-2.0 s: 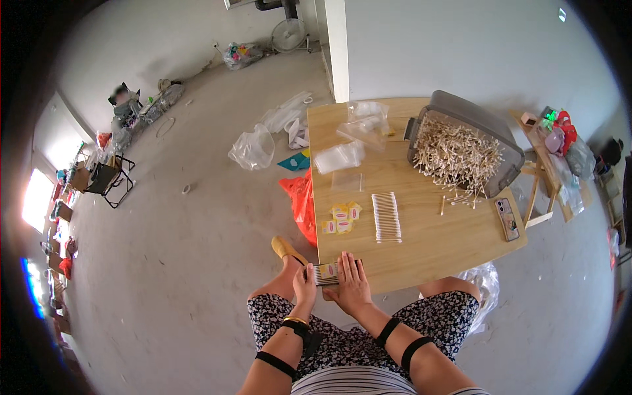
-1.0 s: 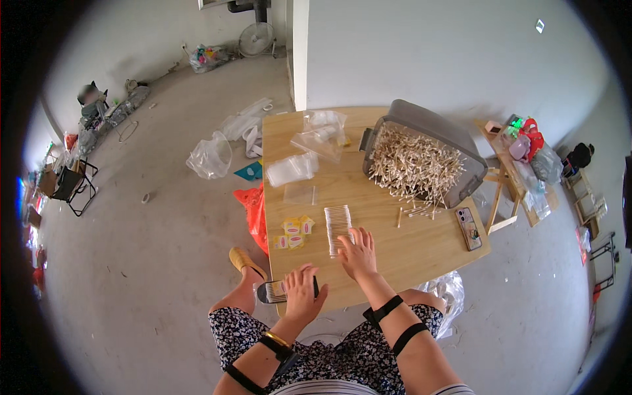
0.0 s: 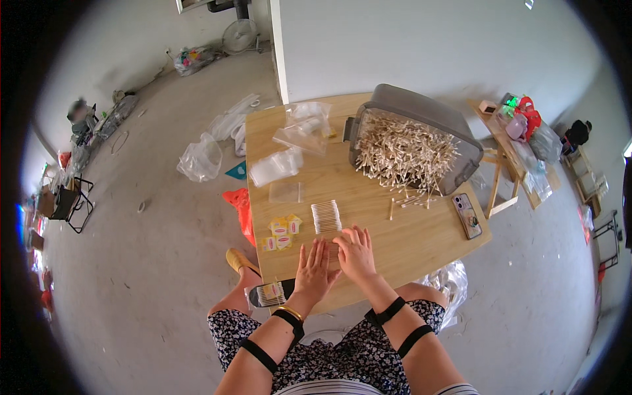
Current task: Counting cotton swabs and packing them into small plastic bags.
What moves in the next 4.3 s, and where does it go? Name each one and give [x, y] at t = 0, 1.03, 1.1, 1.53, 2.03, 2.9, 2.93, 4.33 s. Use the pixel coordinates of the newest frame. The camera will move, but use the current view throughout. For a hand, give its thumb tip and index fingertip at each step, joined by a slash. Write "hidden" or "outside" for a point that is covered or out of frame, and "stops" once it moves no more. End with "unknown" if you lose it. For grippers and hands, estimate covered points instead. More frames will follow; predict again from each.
bunch of cotton swabs: [332, 253] [337, 260] [337, 260] [335, 261] [328, 261] [299, 288] [299, 288] [284, 291]
right hand: [342, 248]/[337, 239] [337, 281]/[348, 250] [337, 281]/[345, 250] [332, 277]/[339, 249] [327, 275]/[337, 247] [301, 298]/[307, 271] [302, 298]/[308, 271] [278, 306]/[288, 273]

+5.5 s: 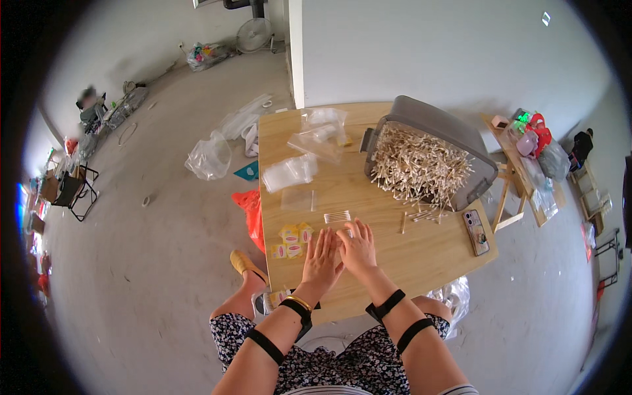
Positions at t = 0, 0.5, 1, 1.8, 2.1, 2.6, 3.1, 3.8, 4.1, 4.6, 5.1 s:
bunch of cotton swabs: [340, 234] [342, 257] [341, 254] [337, 259] [336, 258] [337, 260] [327, 275] [298, 296] [300, 297] hidden hidden
left hand: [344, 262]/[335, 235] [344, 277]/[331, 247] [354, 276]/[342, 246] [340, 272]/[321, 244] [342, 270]/[325, 243] [341, 272]/[328, 246] [279, 273]/[261, 256] [263, 280]/[272, 293] [258, 280]/[268, 284] [249, 281]/[251, 280] [341, 242]/[331, 217]
right hand: [342, 244]/[338, 232] [362, 273]/[363, 256] [359, 279]/[365, 257] [334, 276]/[348, 246] [334, 273]/[345, 246] [333, 274]/[344, 245] [321, 286]/[334, 256] [297, 311]/[302, 280] [294, 313]/[307, 279] [302, 299]/[314, 272] [395, 232]/[407, 226]

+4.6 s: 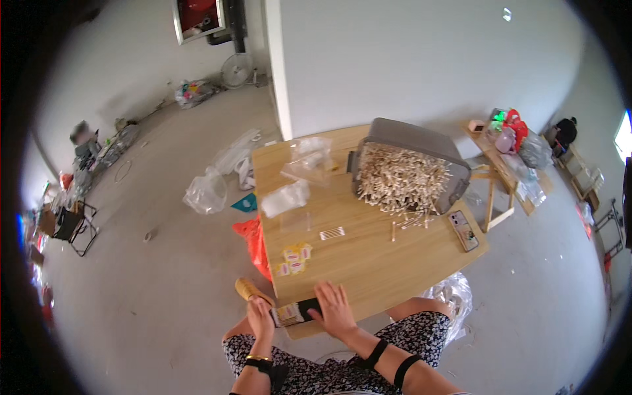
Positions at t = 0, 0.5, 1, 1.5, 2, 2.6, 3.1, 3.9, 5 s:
bunch of cotton swabs: [332, 233] [334, 232] [337, 243] [340, 251] [353, 262] [355, 268] [357, 273] [356, 276] [350, 281]
single cotton swab: [393, 231] [393, 231] [406, 228] [380, 241] [363, 259] hidden hidden hidden hidden
left hand: [259, 300]/[261, 300] [341, 256]/[329, 235] [345, 267]/[335, 241] [350, 276]/[339, 251] [361, 284]/[351, 257] unknown
right hand: [310, 311]/[319, 286] [390, 243]/[400, 236] [411, 238]/[413, 224] [386, 245]/[387, 244] [392, 241]/[395, 232] [410, 238]/[410, 234] [372, 259]/[369, 257] [388, 252]/[389, 252] [349, 281]/[355, 259]

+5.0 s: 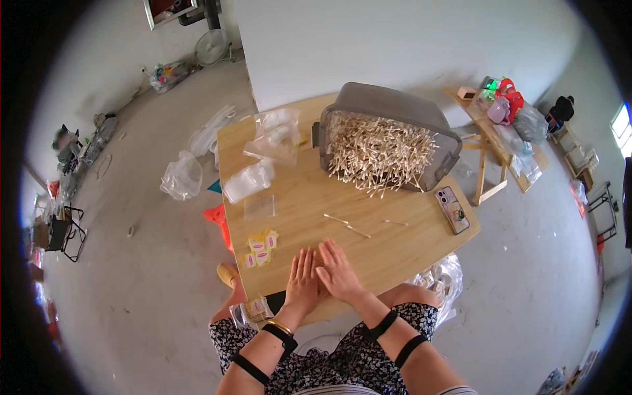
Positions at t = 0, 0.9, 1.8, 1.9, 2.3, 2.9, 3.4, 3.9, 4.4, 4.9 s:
bunch of cotton swabs: [318, 271] [321, 271] [309, 272] [313, 272] [297, 284] [273, 302] [275, 302] hidden hidden hidden
left hand: [325, 281]/[314, 253] [328, 283]/[310, 253] [308, 281]/[285, 258] [285, 279]/[264, 260] [235, 295]/[244, 302] [239, 292]/[243, 292] [240, 293]/[247, 303] [236, 292]/[247, 298] [255, 300]/[254, 300] [257, 302]/[255, 302]
right hand: [317, 270]/[323, 245] [325, 290]/[338, 258] [312, 288]/[317, 255] [314, 287]/[321, 254] unknown

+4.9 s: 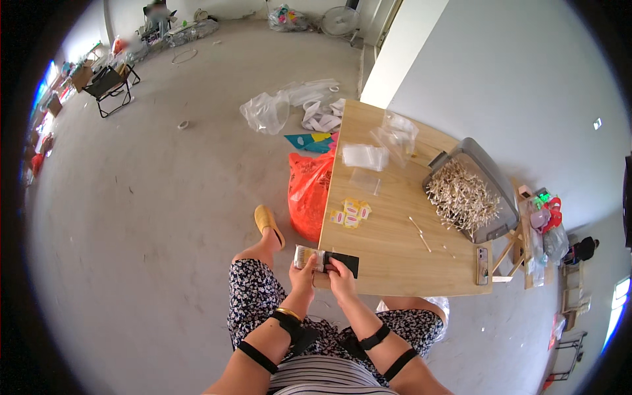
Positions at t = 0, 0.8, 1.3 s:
small clear swab bag with yellow label: [308, 259] [293, 254] [346, 335]
left hand: [315, 255]/[309, 254] [298, 245]/[295, 242] [331, 302]/[333, 279]
right hand: [326, 268]/[325, 258] [307, 259]/[306, 256] [359, 302]/[362, 297]

